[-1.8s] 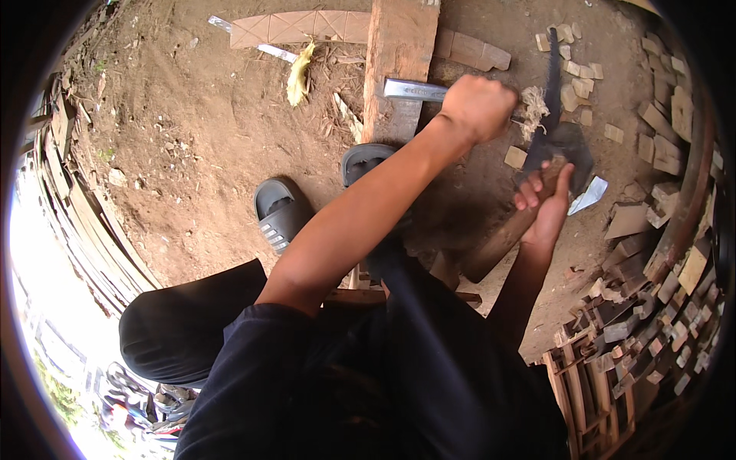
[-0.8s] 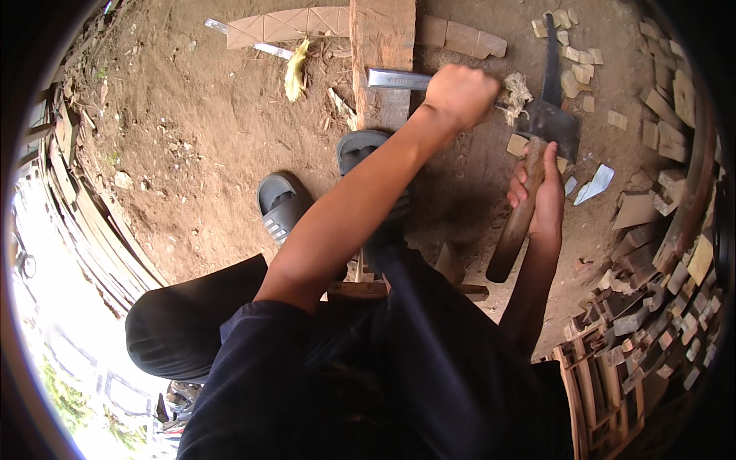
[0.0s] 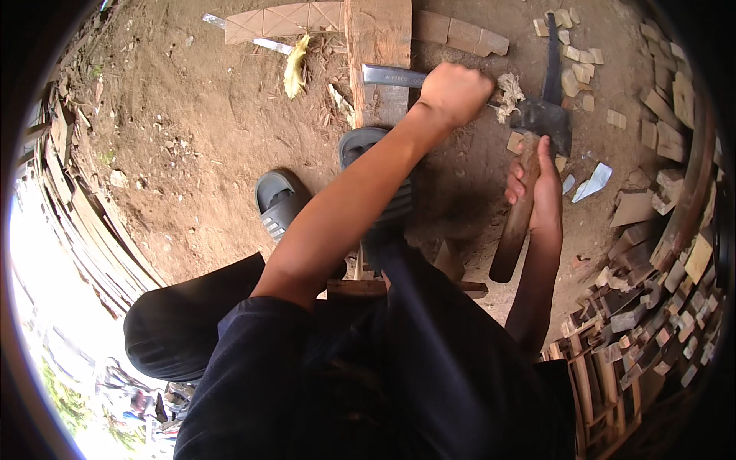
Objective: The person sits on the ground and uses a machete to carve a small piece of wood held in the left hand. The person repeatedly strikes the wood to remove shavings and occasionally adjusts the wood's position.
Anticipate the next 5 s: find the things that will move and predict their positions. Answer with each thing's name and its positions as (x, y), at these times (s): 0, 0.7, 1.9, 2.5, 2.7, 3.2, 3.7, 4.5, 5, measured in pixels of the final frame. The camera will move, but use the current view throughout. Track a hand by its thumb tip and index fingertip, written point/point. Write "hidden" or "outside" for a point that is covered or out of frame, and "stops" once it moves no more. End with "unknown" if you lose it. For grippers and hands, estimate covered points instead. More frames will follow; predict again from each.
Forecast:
steel chisel with frayed handle end: (439, 85) (433, 78) (333, 93) (342, 53) (360, 54) (490, 86) (488, 85) (475, 86) (468, 87)
hatchet with wooden handle: (527, 179) (522, 179) (465, 190) (467, 186) (466, 185) (561, 193) (558, 180) (546, 179) (547, 181)
left hand: (475, 101)/(472, 95) (474, 97)/(470, 86) (403, 77)/(345, 40) (394, 48)/(344, 28) (415, 45)/(403, 48) (536, 114)/(527, 98) (524, 110)/(521, 98) (508, 103)/(504, 101) (501, 102)/(497, 99)
right hand: (549, 138)/(521, 149) (554, 137)/(526, 139) (474, 152)/(454, 168) (475, 151)/(455, 167) (475, 150)/(456, 165) (596, 164)/(568, 159) (593, 151)/(563, 149) (576, 148)/(548, 149) (573, 144)/(547, 150)

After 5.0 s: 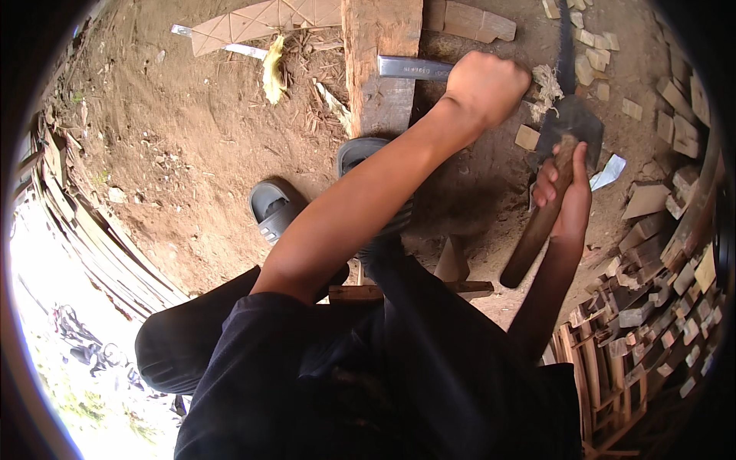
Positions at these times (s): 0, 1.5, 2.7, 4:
steel chisel with frayed handle end: (466, 77) (454, 80) (469, 128) (487, 85)
hatchet with wooden handle: (555, 184) (543, 189) (500, 184) (572, 205)
left hand: (504, 94)/(500, 90) (492, 104)/(487, 103) (504, 173)/(508, 159) (526, 111)/(526, 107)
right hand: (586, 145)/(556, 150) (567, 143)/(541, 150) (508, 160)/(497, 171) (569, 178)/(580, 172)

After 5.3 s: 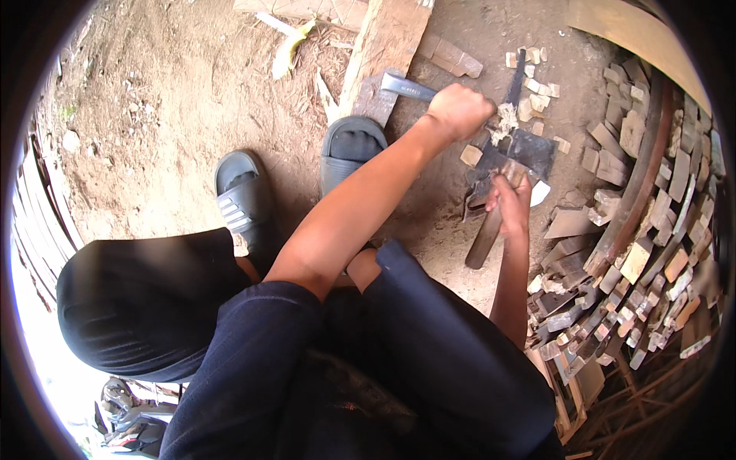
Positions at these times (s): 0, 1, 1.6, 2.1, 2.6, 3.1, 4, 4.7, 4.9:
steel chisel with frayed handle end: (446, 101) (441, 96) (438, 94) (435, 93) (437, 94) (432, 93) (437, 84) (425, 95) (428, 81)
hatchet with wooden handle: (506, 193) (498, 187) (500, 194) (499, 185) (507, 188) (523, 186) (519, 173) (514, 182) (512, 166)
left hand: (471, 120)/(471, 117) (466, 113)/(464, 112) (465, 112)/(462, 112) (462, 111)/(460, 112) (460, 110)/(458, 109) (459, 108)/(456, 106) (464, 99)/(462, 93) (456, 106)/(453, 104) (456, 101)/(453, 99)
right hand: (495, 172)/(500, 173) (520, 148)/(506, 156) (521, 152)/(505, 162) (524, 147)/(507, 153) (522, 145)/(506, 154) (530, 138)/(517, 150) (530, 125)/(513, 133) (524, 137)/(508, 148) (527, 127)/(510, 135)

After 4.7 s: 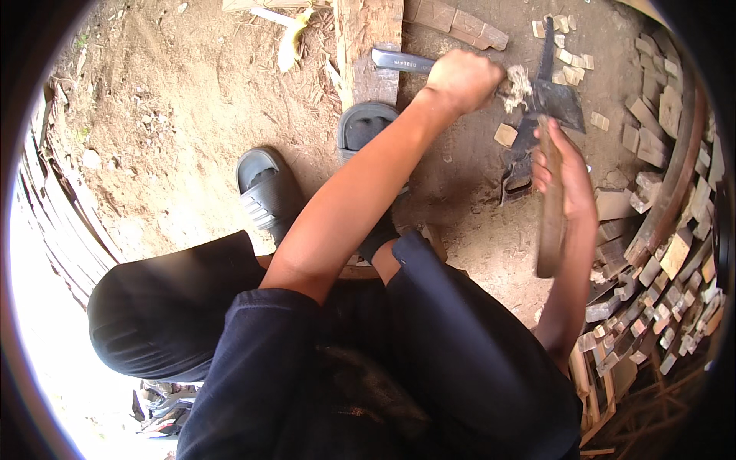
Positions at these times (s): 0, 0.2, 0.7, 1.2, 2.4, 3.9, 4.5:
steel chisel with frayed handle end: (449, 71) (450, 56) (447, 61) (437, 56) (268, 26) (280, 60) (449, 110)
hatchet with wooden handle: (552, 167) (549, 148) (548, 157) (547, 153) (460, 167) (448, 167) (449, 154)
left hand: (484, 81)/(480, 79) (483, 76)/(480, 73) (478, 69)/(477, 66) (476, 67)/(471, 62) outside/(297, 7) (333, 14)/(327, 10) (493, 121)/(480, 101)
right hand: (561, 116)/(544, 127) (563, 103)/(545, 113) (557, 101)/(538, 112) (543, 97)/(528, 112) (465, 130)/(451, 144) (456, 131)/(439, 144) (445, 141)/(439, 137)

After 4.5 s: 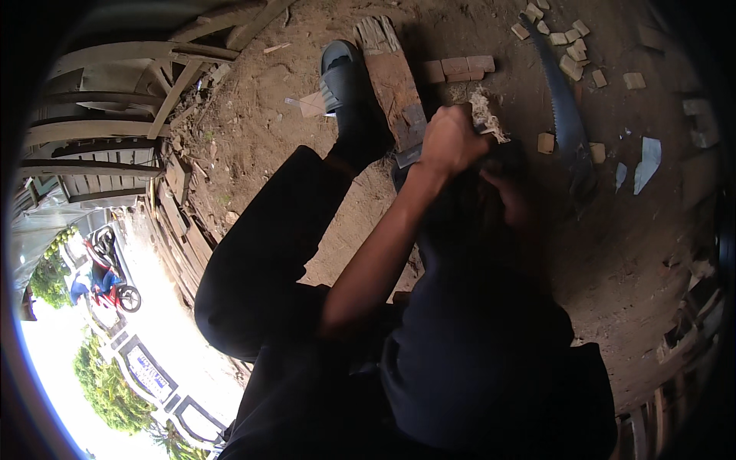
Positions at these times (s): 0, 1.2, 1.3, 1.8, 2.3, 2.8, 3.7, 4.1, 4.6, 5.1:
steel chisel with frayed handle end: (446, 140) (469, 117) (466, 118) (464, 120) (465, 119) (465, 122) (464, 125) (463, 120) (461, 124) (455, 128)
hatchet with wooden handle: (499, 184) (556, 159) (553, 161) (545, 163) (541, 172) (553, 168) (552, 174) (544, 178) (549, 170) (535, 174)
left hand: (482, 133)/(469, 123) (495, 119)/(491, 116) (491, 118)/(490, 118) (489, 118)/(490, 119) (492, 118)/(489, 114) (491, 121)/(488, 118) (491, 128)/(487, 122) (486, 121)/(485, 115) (486, 125)/(484, 119) (482, 126)/(479, 119)
right hand: (490, 173)/(486, 172) (565, 124)/(547, 134) (563, 126)/(544, 133) (554, 134)/(537, 145) (554, 137)/(536, 148) (563, 128)/(546, 139) (564, 139)/(543, 147) (563, 138)/(541, 145) (558, 138)/(538, 150) (548, 140)/(528, 154)

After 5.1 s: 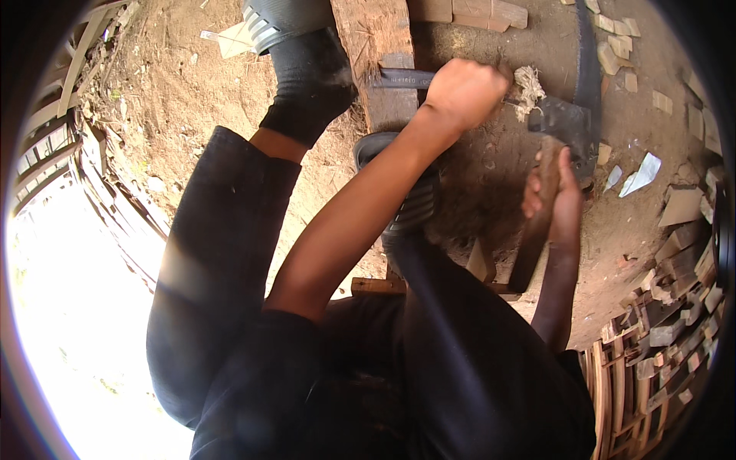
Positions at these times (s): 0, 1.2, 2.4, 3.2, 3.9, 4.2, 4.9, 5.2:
steel chisel with frayed handle end: (453, 84) (464, 69) (424, 68) (279, 26) (309, 104) (298, 96) (313, 109) (424, 89)
hatchet with wooden handle: (549, 181) (563, 176) (523, 174) (501, 177) (496, 172) (498, 172) (499, 174) (506, 174)
left hand: (494, 93)/(491, 81) (515, 88)/(511, 72) (467, 79)/(454, 60) outside/(314, 10) (356, 70)/(348, 77) (323, 56)/(321, 56) (352, 66)/(346, 56) (471, 87)/(458, 81)
right hand: (578, 149)/(547, 153) (598, 153)/(562, 148) (550, 134)/(515, 142) (517, 145)/(496, 160) (513, 141)/(493, 156) (515, 141)/(494, 157) (512, 142)/(493, 156) (522, 139)/(498, 147)

